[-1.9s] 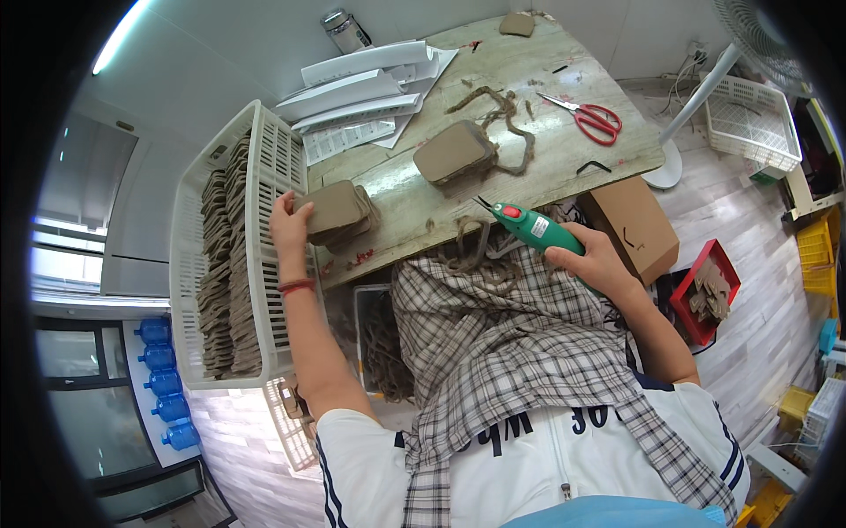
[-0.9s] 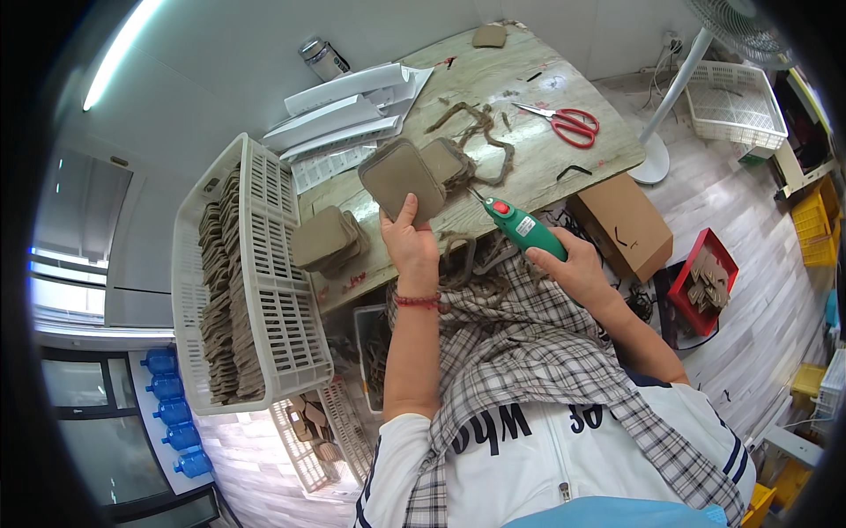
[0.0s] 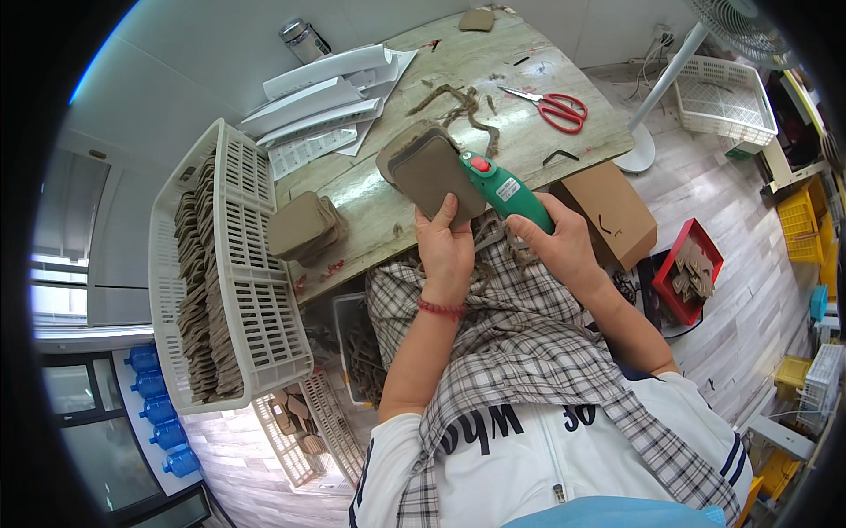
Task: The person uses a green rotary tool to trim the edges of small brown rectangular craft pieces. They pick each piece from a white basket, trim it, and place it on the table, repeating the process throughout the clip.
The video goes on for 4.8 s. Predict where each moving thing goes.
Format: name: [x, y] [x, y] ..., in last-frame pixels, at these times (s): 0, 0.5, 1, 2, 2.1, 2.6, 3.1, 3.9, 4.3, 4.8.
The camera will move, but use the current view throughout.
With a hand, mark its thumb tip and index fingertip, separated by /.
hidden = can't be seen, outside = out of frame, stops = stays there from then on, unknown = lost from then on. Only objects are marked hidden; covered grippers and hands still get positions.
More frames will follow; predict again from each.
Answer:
green electric trimming tool: [508, 194] [531, 218] [505, 228] [511, 240] [512, 244] [497, 252] [468, 252] [507, 225] [509, 235] [518, 230]
brown rectangular craft piece: [435, 178] [431, 213] [440, 243] [406, 257] [404, 256] [415, 269] [417, 287] [293, 230] hidden hidden
stack of brown craft pieces: [308, 230] [308, 230] [308, 230] [308, 230] [308, 230] [308, 230] [308, 230] [308, 230] [315, 246] [306, 237]
left hand: [449, 194]/[433, 178] [426, 227]/[416, 198] [436, 259]/[432, 228] [399, 243]/[397, 235] [397, 241]/[393, 233] [415, 254]/[412, 245] [416, 271]/[414, 261] [299, 233]/[293, 189] [334, 261]/[308, 219] [342, 241]/[308, 195]
right hand: [512, 223]/[520, 205] [541, 246]/[544, 220] [515, 256]/[519, 229] [526, 265]/[524, 241] [528, 268]/[526, 241] [513, 276]/[511, 244] [488, 274]/[484, 244] [520, 246]/[519, 234] [522, 252]/[522, 245] [531, 246]/[534, 245]

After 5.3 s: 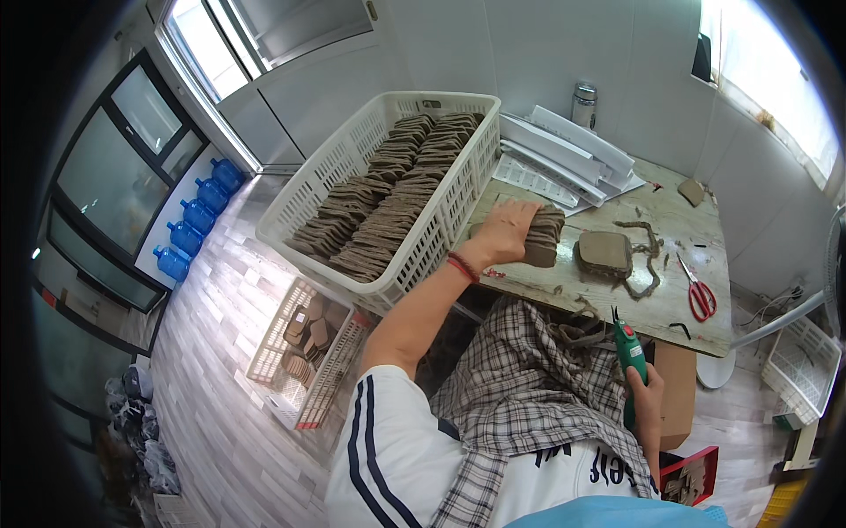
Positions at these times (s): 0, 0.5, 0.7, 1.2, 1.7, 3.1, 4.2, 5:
green electric trimming tool: [631, 354] [646, 347] [669, 348] [682, 350] [679, 349] [679, 350] [643, 354] [627, 323]
stack of brown craft pieces: [539, 234] [382, 82] [405, 70] [429, 108] [432, 112] [429, 115] [441, 110] [441, 110]
brown rectangular craft piece: [604, 249] [604, 249] [604, 249] [604, 249] [604, 249] [604, 249] [608, 251] [587, 237]
left hand: [533, 245]/[539, 205] [374, 105]/[362, 65] [394, 90]/[387, 57] [407, 116]/[420, 98] [406, 122]/[427, 102] [414, 118]/[426, 98] [589, 259]/[591, 232] [581, 250]/[572, 234]
right hand: [630, 369]/[630, 372] [647, 359]/[646, 361] [666, 363]/[665, 364] [681, 363]/[678, 371] [678, 363]/[677, 368] [677, 360]/[674, 366] [636, 367]/[647, 361] [622, 340]/[630, 333]

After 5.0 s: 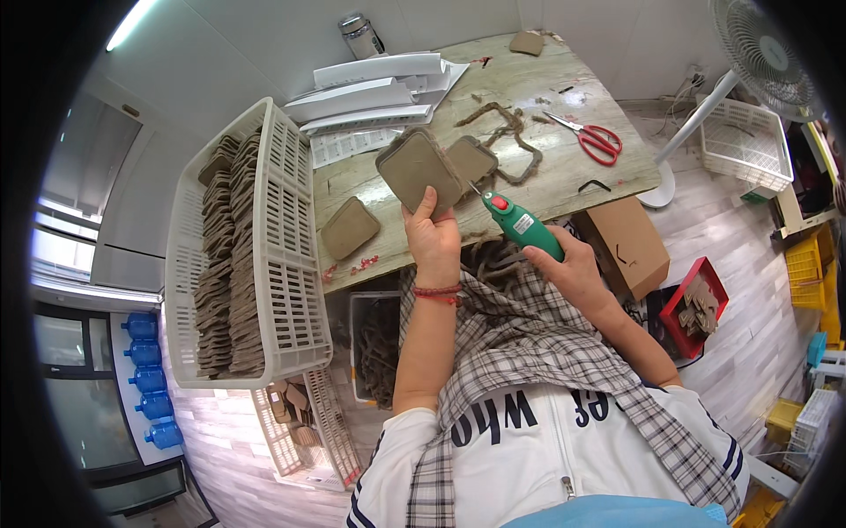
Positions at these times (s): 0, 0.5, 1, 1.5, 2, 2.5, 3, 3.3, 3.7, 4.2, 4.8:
green electric trimming tool: [525, 228] [533, 223] [545, 205] [557, 230] [538, 242] [537, 253] [529, 266] [513, 263] [525, 240] [555, 242] [552, 239]
brown rectangular craft piece: [420, 173] [442, 168] [473, 187] [464, 216] [473, 245] [452, 266] [452, 272] [467, 288] [357, 228] stops
left hand: [427, 188]/[410, 176] [455, 186]/[438, 172] [486, 208]/[468, 189] [458, 233]/[451, 205] [468, 262]/[464, 232] [439, 263]/[439, 247] [442, 254]/[440, 247] [460, 268]/[461, 257] [347, 226]/[339, 215] [455, 182]/[436, 159] [451, 190]/[432, 185]
right hand: [528, 252]/[536, 235] [534, 251]/[542, 232] [546, 235]/[555, 216] [565, 257]/[570, 234] [544, 268]/[551, 244] [550, 275]/[551, 259] [542, 288]/[543, 263] [526, 285]/[528, 262] [534, 263]/[535, 250] [561, 262]/[565, 257] [557, 259]/[561, 250]

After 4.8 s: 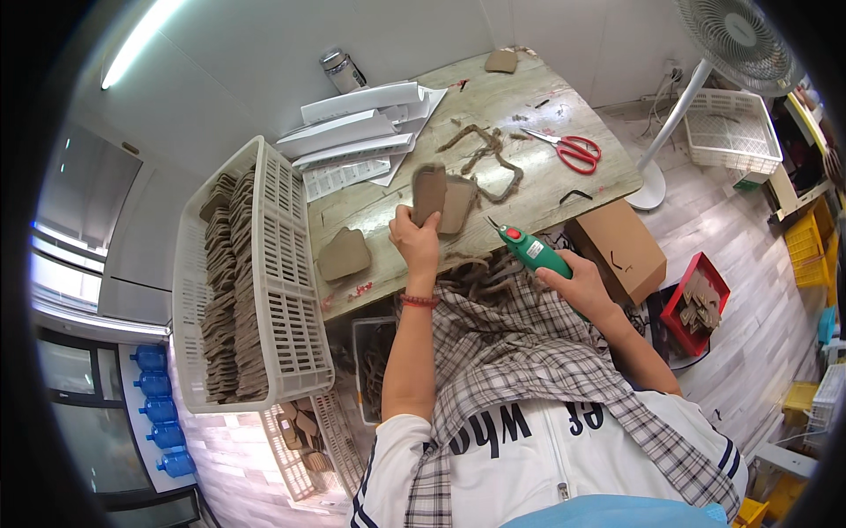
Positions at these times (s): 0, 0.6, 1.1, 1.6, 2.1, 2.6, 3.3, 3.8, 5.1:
green electric trimming tool: [535, 253] [514, 252] [520, 239] [529, 219] [519, 258] [525, 229] [519, 245] [543, 252] [532, 280]
brown rectangular craft piece: [428, 194] [409, 210] [443, 219] [471, 241] [433, 228] [463, 239] [446, 232] [451, 252] [448, 300]
left hand: [437, 216]/[418, 212] [432, 217]/[413, 207] [464, 231]/[449, 217] [483, 256]/[475, 238] [457, 241]/[442, 226] [480, 254]/[468, 238] [467, 246]/[452, 228] [456, 268]/[447, 240] [437, 302]/[444, 280]
right hand: [541, 273]/[545, 264] [520, 277]/[527, 258] [524, 265]/[532, 247] [533, 244]/[538, 232] [523, 284]/[532, 262] [529, 258]/[538, 242] [524, 272]/[533, 251] [551, 276]/[553, 260] [546, 301]/[545, 286]

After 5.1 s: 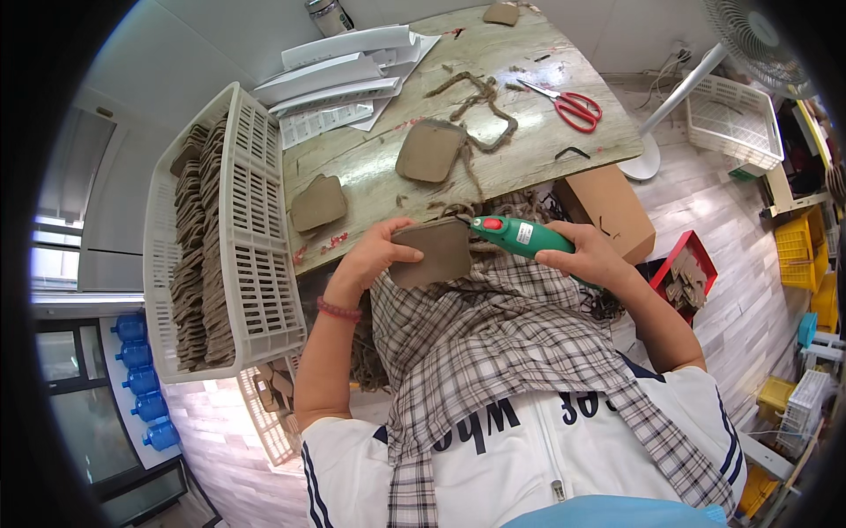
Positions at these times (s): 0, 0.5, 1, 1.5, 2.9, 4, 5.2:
green electric trimming tool: [524, 236] [511, 249] [489, 246] [518, 214] [499, 194] [523, 208] [512, 230]
brown rectangular craft piece: [431, 252] [426, 256] [437, 272] [324, 215] [318, 210] stops
brown rectangular craft piece: [430, 150] [430, 150] [430, 150] [430, 150] [388, 137] [426, 200] [413, 236]
left hand: [418, 255]/[426, 231] [418, 243]/[420, 233] [433, 259]/[437, 249] [316, 208]/[310, 199] [412, 157]/[393, 143] [420, 222]/[414, 189] [402, 220]/[403, 212]
right hand: [537, 259]/[537, 244] [527, 272]/[527, 247] [504, 270]/[504, 242] [529, 236]/[530, 229] [503, 224]/[514, 205] [534, 236]/[539, 204] [526, 252]/[528, 233]

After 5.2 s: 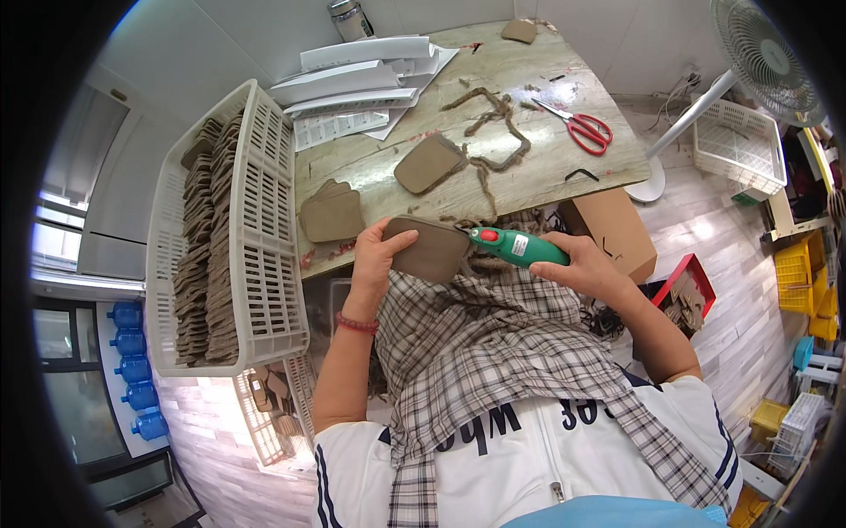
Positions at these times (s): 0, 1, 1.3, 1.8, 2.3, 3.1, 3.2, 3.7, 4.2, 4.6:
green electric trimming tool: [521, 248] [499, 223] [530, 223] [520, 221] [512, 221] [530, 212] [536, 220] [521, 242] [520, 242] [517, 250]
brown rectangular craft piece: [426, 249] [329, 212] stops
brown rectangular craft piece: [428, 162] [428, 162] [428, 162] [403, 170] [418, 171] [446, 210] [447, 216] [455, 244] [439, 256] [427, 251]
left hand: [414, 232]/[415, 224] [323, 205]/[312, 193] [411, 171]/[396, 151] [418, 183]/[397, 171] [437, 184]/[413, 170] [456, 230]/[446, 202] [449, 238]/[443, 205] [445, 267]/[451, 233] [427, 264]/[431, 241] [416, 235]/[416, 228]
right hand: [534, 271]/[536, 252] [509, 245]/[512, 233] [538, 243]/[541, 243] [523, 243]/[530, 228] [515, 247]/[523, 232] [537, 238]/[543, 217] [545, 246]/[549, 222] [531, 268]/[538, 238] [533, 264]/[533, 244] [531, 272]/[532, 249]

